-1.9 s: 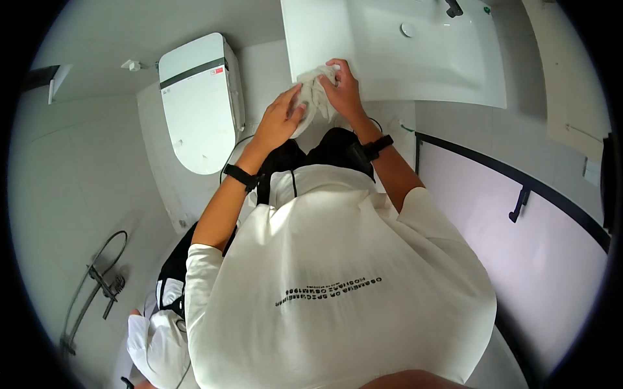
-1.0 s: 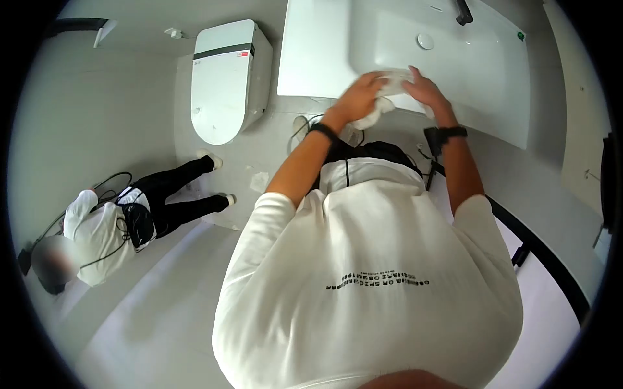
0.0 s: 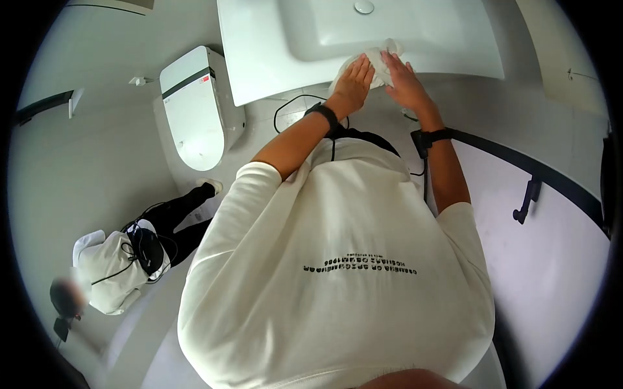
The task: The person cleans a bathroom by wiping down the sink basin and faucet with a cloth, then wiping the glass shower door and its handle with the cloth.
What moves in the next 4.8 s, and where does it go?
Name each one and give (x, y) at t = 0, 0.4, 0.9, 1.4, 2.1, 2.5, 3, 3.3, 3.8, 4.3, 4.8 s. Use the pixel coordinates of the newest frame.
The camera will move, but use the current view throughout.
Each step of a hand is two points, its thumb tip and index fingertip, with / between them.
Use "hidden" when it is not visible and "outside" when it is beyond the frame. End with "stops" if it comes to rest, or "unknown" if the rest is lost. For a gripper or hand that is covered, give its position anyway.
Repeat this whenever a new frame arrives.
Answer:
white cloth: (373, 64) (293, 77) (270, 72) (300, 67) (432, 45) (443, 50) (385, 44) (440, 46) (378, 55) (449, 62) (450, 138)
left hand: (358, 92)/(367, 68) (278, 99)/(283, 80) (259, 99)/(263, 83) (287, 104)/(295, 72) (392, 63)/(410, 47) (400, 62)/(417, 47) (353, 44)/(344, 41) (419, 43)/(410, 39) (349, 41)/(330, 41) (389, 94)/(385, 88) (374, 121)/(378, 111)
right hand: (389, 85)/(384, 54) (291, 109)/(290, 66) (284, 101)/(270, 72) (312, 80)/(303, 62) (434, 84)/(427, 59) (426, 68)/(435, 37) (378, 58)/(373, 39) (423, 72)/(435, 43) (369, 64)/(368, 49) (458, 71)/(461, 61) (459, 143)/(462, 133)

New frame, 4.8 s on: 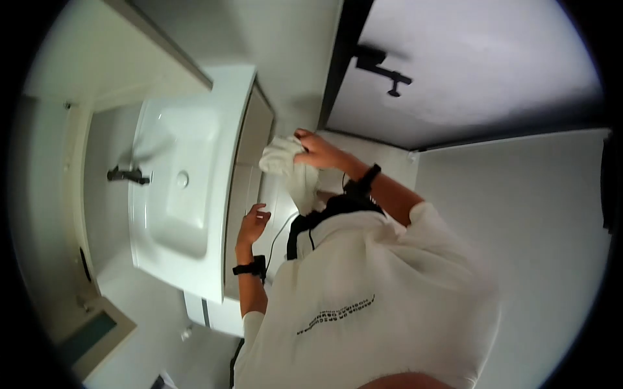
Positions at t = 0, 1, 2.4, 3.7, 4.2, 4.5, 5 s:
white cloth: (290, 165) hidden (549, 91) (428, 100) (404, 170) (430, 181) (519, 164)
black-framed frosted glass door: (462, 68) (462, 68) (462, 68) (462, 68) (488, 92) (487, 105) (469, 129)
left hand: (269, 215)/(264, 207) (420, 87)/(406, 78) (406, 83)/(391, 80) (400, 120)/(394, 120) (404, 154)/(413, 149) (414, 181)/(408, 184) (417, 183)/(409, 182)

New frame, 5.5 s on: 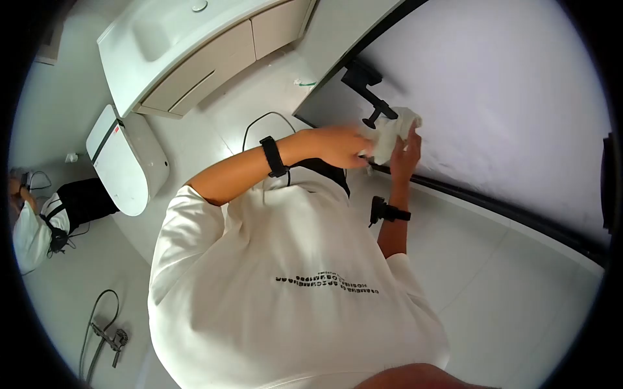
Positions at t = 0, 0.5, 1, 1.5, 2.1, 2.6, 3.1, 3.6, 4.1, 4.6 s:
white cloth: (392, 133) (364, 133) (331, 95) (340, 100) (341, 104) (325, 88) (336, 94) (335, 91) (356, 80) (358, 78)
black-framed frosted glass door: (482, 112) (482, 112) (482, 112) (482, 112) (491, 118) (453, 120) stops
left hand: (361, 165)/(367, 151) (373, 142)/(374, 135) (343, 96)/(346, 99) (351, 117)/(348, 111) (361, 127)/(359, 122) (318, 102)/(330, 95) (330, 102)/(337, 100) (332, 83)/(338, 77) (362, 80)/(367, 71) (370, 88)/(369, 87)
right hand: (403, 139)/(415, 119) (373, 141)/(377, 123) (386, 109)/(388, 101) (360, 87)/(368, 85) (362, 87)/(370, 82) (505, 338)/(511, 330) (521, 361)/outside (379, 108)/(388, 98) (373, 78)/(377, 74) (374, 71)/(381, 71)

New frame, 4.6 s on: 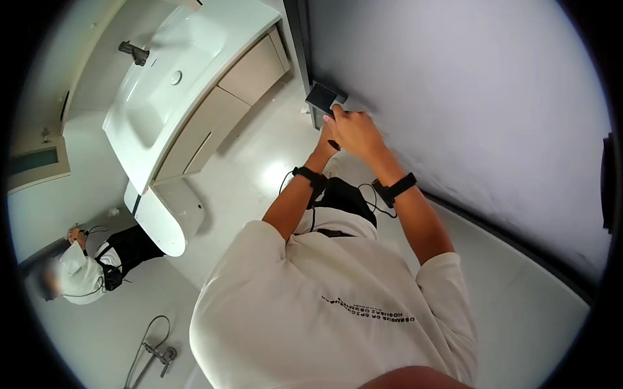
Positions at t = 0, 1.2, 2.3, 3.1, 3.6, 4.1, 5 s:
white cloth: (331, 113) (356, 63) (261, 114) (259, 108) (263, 94) (252, 76) (238, 141)
black-framed frosted glass door: (467, 112) (467, 112) (467, 112) (576, 152) (589, 166) (603, 204) (511, 145)
left hand: (346, 121)/(347, 118) (360, 57)/(363, 46) (255, 116)/(265, 104) (258, 116)/(268, 107) (262, 101)/(273, 97) (258, 97)/(275, 79) (241, 167)/(261, 127)
right hand: (327, 119)/(338, 113) (375, 65)/(386, 64) (396, 67)/(410, 70) (390, 70)/(401, 77) (371, 86)/(377, 93) (337, 149)/(359, 156) (329, 199)/(348, 183)

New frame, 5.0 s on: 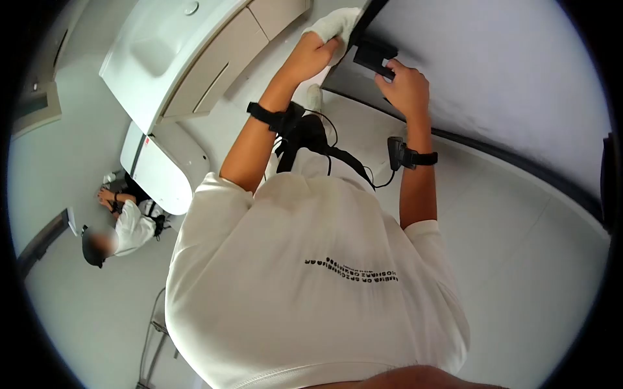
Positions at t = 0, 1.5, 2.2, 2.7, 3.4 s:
white cloth: (336, 27) (373, 108) (377, 97) (364, 90) (360, 90)
black-framed frosted glass door: (492, 83) (516, 201) (513, 217) (529, 199) (531, 169)
left hand: (335, 43)/(351, 21) (350, 115)/(376, 122) (359, 120)/(380, 119) (363, 141)/(395, 121) (346, 146)/(376, 126)
right hand: (378, 77)/(388, 70) (393, 160)/(405, 141) (399, 157)/(414, 138) (397, 136)/(411, 115) (393, 128)/(409, 102)

